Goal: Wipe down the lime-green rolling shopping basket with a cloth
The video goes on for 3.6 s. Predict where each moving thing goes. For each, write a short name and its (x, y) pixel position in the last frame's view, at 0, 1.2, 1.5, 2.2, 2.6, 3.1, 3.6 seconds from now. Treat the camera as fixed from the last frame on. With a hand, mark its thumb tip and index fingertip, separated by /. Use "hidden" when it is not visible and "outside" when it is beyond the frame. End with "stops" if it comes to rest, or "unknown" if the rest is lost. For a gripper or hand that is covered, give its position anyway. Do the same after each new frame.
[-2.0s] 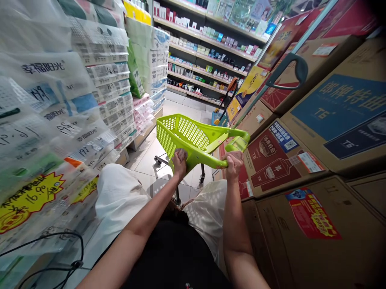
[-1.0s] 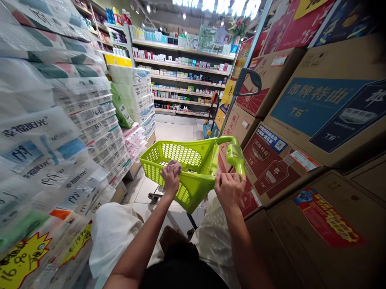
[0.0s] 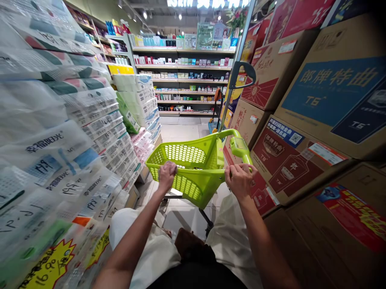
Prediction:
pinkish-purple cloth: (169, 169) (194, 181) (207, 182) (190, 178) (194, 175) (193, 174) (188, 174)
left hand: (172, 171)/(172, 165) (192, 181)/(190, 174) (207, 184)/(206, 176) (198, 181)/(197, 172) (192, 177)/(192, 171) (191, 178)/(191, 170) (188, 180)/(188, 172)
right hand: (228, 167)/(229, 174) (228, 168)/(229, 175) (228, 168)/(229, 175) (229, 169)/(230, 176) (230, 166)/(231, 172) (212, 169)/(211, 172) (217, 166)/(217, 169)

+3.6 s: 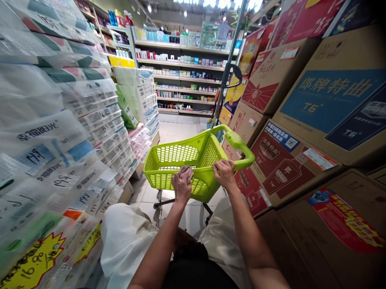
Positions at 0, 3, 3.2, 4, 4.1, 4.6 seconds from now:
pinkish-purple cloth: (185, 173) (177, 190) (184, 176) (208, 192) (203, 196) (155, 184)
left hand: (184, 178)/(185, 170) (183, 184)/(175, 184) (188, 183)/(183, 179) (210, 197)/(211, 195) (209, 199)/(211, 198) (161, 186)/(156, 180)
right hand: (215, 166)/(214, 168) (208, 174)/(210, 170) (209, 175)/(209, 170) (213, 175)/(210, 169) stops

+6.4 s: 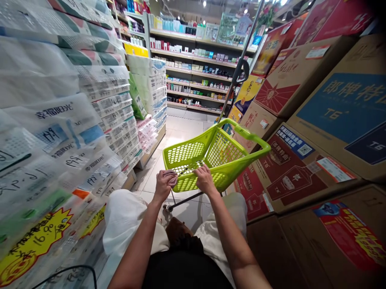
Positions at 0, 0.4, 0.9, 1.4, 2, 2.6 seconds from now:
pinkish-purple cloth: (170, 177) (168, 170) (164, 163) (164, 163) (162, 158) (170, 164)
left hand: (174, 180)/(177, 177) (170, 175)/(174, 167) (166, 170)/(165, 159) (167, 169)/(166, 160) (165, 163)/(162, 155) (175, 171)/(176, 166)
right hand: (201, 177)/(193, 175) (204, 182)/(199, 182) (198, 184)/(193, 183) (196, 182)/(192, 181) (198, 185)/(195, 184) (198, 182)/(196, 183)

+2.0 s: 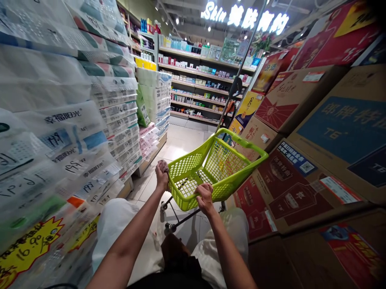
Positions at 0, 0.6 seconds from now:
pinkish-purple cloth: (163, 166) (171, 173)
left hand: (165, 172)/(163, 163) (175, 180)/(176, 175)

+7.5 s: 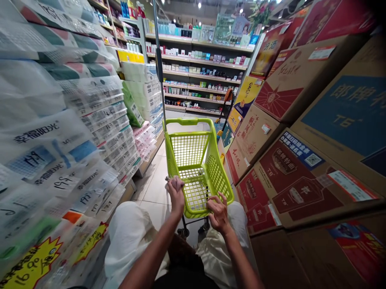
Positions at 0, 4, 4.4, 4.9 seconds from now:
lime-green rolling shopping basket: (195, 172) (194, 167) stops
pinkish-purple cloth: (176, 183) (175, 172) (180, 171) (183, 176)
left hand: (181, 183)/(176, 181) (182, 178)/(177, 172) (184, 176)/(179, 168) (181, 170)/(177, 165)
right hand: (211, 214)/(208, 214) (200, 218)/(194, 212) (206, 213)/(200, 209) (200, 199)/(194, 187)

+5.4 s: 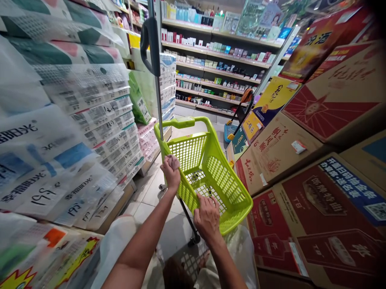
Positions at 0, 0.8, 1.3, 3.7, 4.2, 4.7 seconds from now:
lime-green rolling shopping basket: (199, 178) (199, 178) (202, 179) (209, 175) stops
pinkish-purple cloth: (172, 163) (160, 146) (170, 167) hidden (184, 172) (194, 177)
left hand: (179, 172)/(174, 166) (166, 156)/(160, 149) (168, 160)/(164, 157) unknown
right hand: (201, 211)/(196, 197) (197, 200)/(192, 197) (195, 198)/(191, 192) (207, 196)/(205, 189) (207, 196)/(206, 188) (219, 196)/(210, 192)

